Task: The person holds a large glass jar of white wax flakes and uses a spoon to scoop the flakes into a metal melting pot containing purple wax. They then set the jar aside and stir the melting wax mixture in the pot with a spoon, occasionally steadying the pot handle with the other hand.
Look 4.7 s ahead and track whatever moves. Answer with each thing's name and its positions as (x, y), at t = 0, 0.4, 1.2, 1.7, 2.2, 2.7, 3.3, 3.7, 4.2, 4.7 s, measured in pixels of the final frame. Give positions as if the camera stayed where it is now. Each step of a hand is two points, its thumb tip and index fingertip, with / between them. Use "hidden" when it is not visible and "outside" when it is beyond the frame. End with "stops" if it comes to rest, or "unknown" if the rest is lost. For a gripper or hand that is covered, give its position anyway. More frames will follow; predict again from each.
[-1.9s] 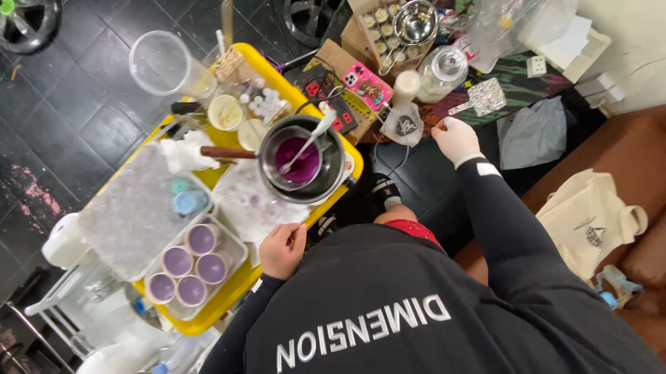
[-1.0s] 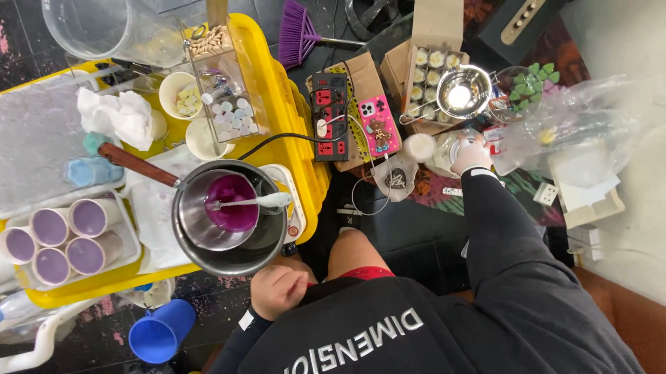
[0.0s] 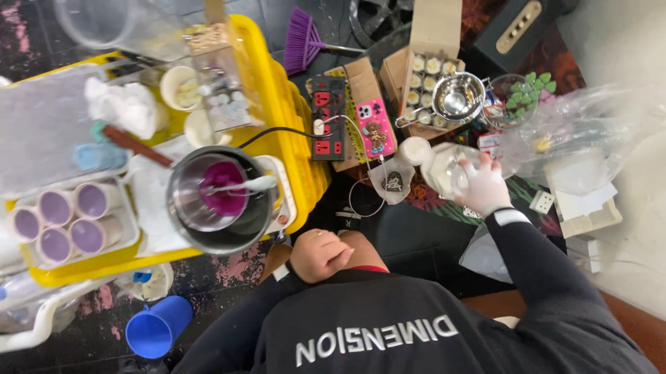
large glass jar of wax flakes: (454, 171) (402, 311) hidden hidden outside outside outside outside outside outside
round clear jar lid: (470, 177) (422, 369) hidden hidden hidden hidden hidden hidden hidden hidden
metal scooping spoon: hidden hidden hidden outside (111, 330) (111, 330) hidden hidden hidden hidden
left hand: (350, 252)/(345, 251) (329, 272)/(332, 265) (198, 319)/(235, 280) (15, 232)/(127, 236) (175, 226)/(218, 231) (169, 243)/(215, 235) (168, 255)/(212, 234) (144, 260)/(202, 275) (152, 256)/(205, 235) (158, 252)/(208, 243)
right hand: (456, 201)/(460, 161) (457, 329)/(451, 256) outside outside outside outside outside outside outside/(73, 349) outside/(73, 369)

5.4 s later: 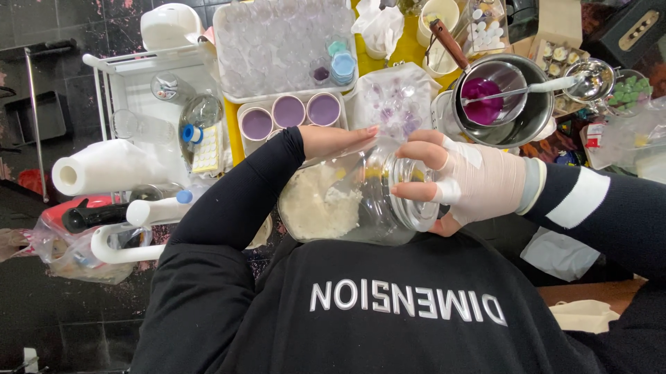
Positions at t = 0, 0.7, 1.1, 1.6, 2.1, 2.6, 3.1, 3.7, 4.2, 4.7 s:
large glass jar of wax flakes: (351, 193) (347, 192) (344, 193) (338, 193) (331, 196) (309, 207) (304, 216) (287, 225) stops
round clear jar lid: (415, 190) (406, 180) (410, 185) (423, 177) (440, 155) (418, 115) (284, 23) (285, 41) stops
metal scooping spoon: hidden hidden hidden hidden (322, 191) (308, 186) (298, 198) (279, 205) stops
left hand: (373, 129)/(375, 152) (361, 123)/(368, 147) (361, 126)/(365, 144) (345, 124)/(355, 149) (324, 129)/(342, 144) (274, 150)/(315, 165) (255, 168)/(286, 170) (235, 181)/(276, 175) (236, 177)/(282, 177) (236, 176)/(287, 184)
right hand: (435, 222)/(395, 189) (407, 232)/(379, 145) (407, 229)/(389, 151) (427, 216)/(397, 175) (465, 172)/(440, 113) (448, 109)/(388, 114) (271, 51)/(275, 19) (289, 60)/(285, 45) (299, 58)/(290, 46) (294, 62)/(289, 46)

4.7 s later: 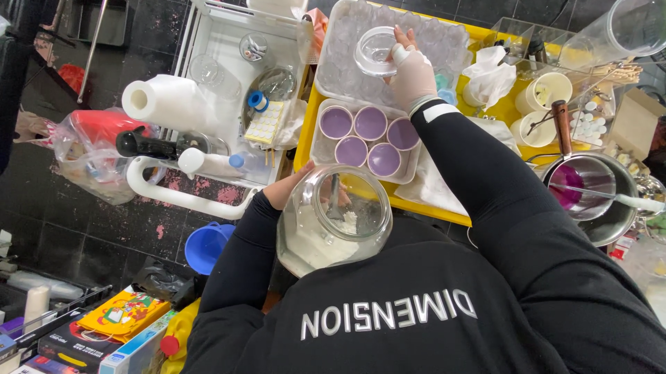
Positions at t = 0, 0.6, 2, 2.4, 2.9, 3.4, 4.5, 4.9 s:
large glass jar of wax flakes: (333, 220) (338, 213) (369, 210) (371, 211) (395, 215) (454, 226) (468, 216) (455, 211)
metal scooping spoon: (334, 199) (340, 192) (389, 214) (392, 214) (426, 225) hidden (528, 227) (531, 220)
left hand: (309, 161)/(345, 185) (316, 154)/(347, 171) (397, 152)/(395, 151) (411, 156)/(401, 157) (430, 159)/(430, 165) (506, 173)/(464, 202) (503, 154)/(476, 189) (493, 152)/(457, 181)
right hand: (388, 77)/(393, 62) (380, 81)/(394, 65) (405, 211)/(387, 197) (411, 221)/(406, 210) (454, 230)/(440, 218) (481, 247)/(471, 240) (560, 230)/(558, 225) (570, 221)/(567, 220)

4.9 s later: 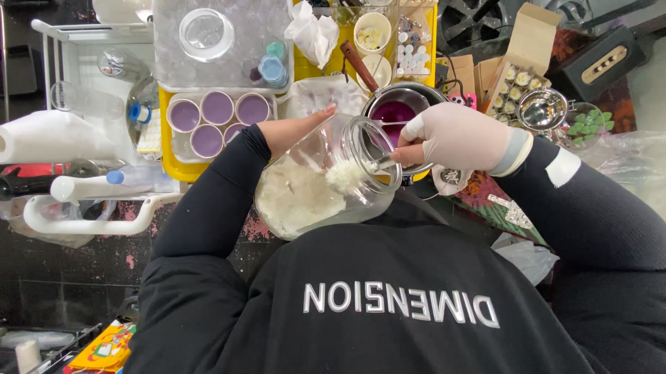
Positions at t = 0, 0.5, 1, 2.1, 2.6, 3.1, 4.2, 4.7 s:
metal scooping spoon: (364, 170) (372, 161) (373, 161) (408, 113) (403, 109) (407, 107) hidden (301, 188)
left hand: (331, 108)/(332, 146) (321, 129)/(331, 108) (325, 113)/(324, 117) (308, 126)/(317, 113) (311, 113)/(318, 124) (310, 112)/(320, 121) (328, 127)/(338, 132) (332, 120)/(344, 127)
right hand: (393, 161)/(403, 159) (399, 154)/(404, 151) (403, 155)/(405, 152) (431, 113)/(449, 116) (443, 124)/(435, 115) (445, 125)/(440, 120) (338, 184)/(328, 178) (336, 198)/(336, 190)

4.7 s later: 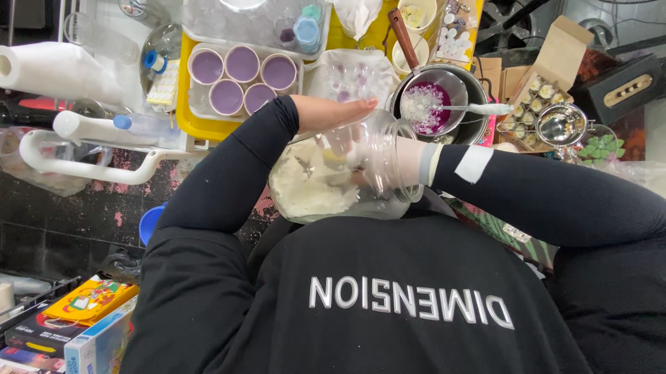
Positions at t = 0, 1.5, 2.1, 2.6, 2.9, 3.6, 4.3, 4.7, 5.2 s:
metal scooping spoon: (323, 166) (395, 156) (455, 125) (438, 121) (434, 112) (456, 104) (361, 168) (344, 170) (325, 171)
left hand: (369, 101)/(374, 112) (363, 98)/(355, 110) (348, 93)/(348, 100) (350, 94)/(348, 102) (352, 89)/(353, 98) (349, 92)/(347, 97) (367, 96)/(364, 105) (368, 103)/(371, 105) (372, 98)/(355, 143)
right hand: (357, 182)/(358, 174) (425, 147)/(432, 144) (494, 119)/(504, 122) (463, 126)/(485, 132) (474, 136)/(468, 132) (493, 117)/(501, 125) (404, 172)/(410, 166) (367, 170)/(353, 160) (349, 179)/(349, 170)

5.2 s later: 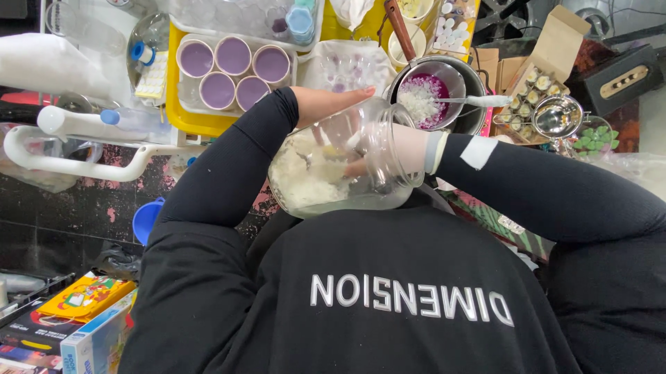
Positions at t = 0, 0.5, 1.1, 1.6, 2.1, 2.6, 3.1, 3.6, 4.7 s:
large glass jar of wax flakes: (343, 160) (345, 160) (340, 157) (333, 157) (330, 156) (325, 155) (325, 155) (330, 157) (329, 163)
metal scooping spoon: (325, 166) (356, 177) (388, 151) (438, 124) (445, 100) (442, 95) (450, 97) (456, 95) (320, 158)
left hand: (371, 91)/(355, 136) (374, 91)/(366, 114) (356, 89)/(357, 91) (325, 113)/(346, 85) (333, 84)/(334, 86) (325, 78)/(336, 121) (324, 81)/(339, 122) (337, 86)/(340, 96) (360, 97)/(358, 97)
right hand: (349, 174)/(349, 164) (379, 167)/(385, 162) (420, 141)/(427, 143) (483, 117)/(490, 124) (473, 105)/(485, 112) (478, 123)/(471, 119) (482, 128)/(486, 128) (500, 104)/(504, 110) (345, 162)/(335, 161)

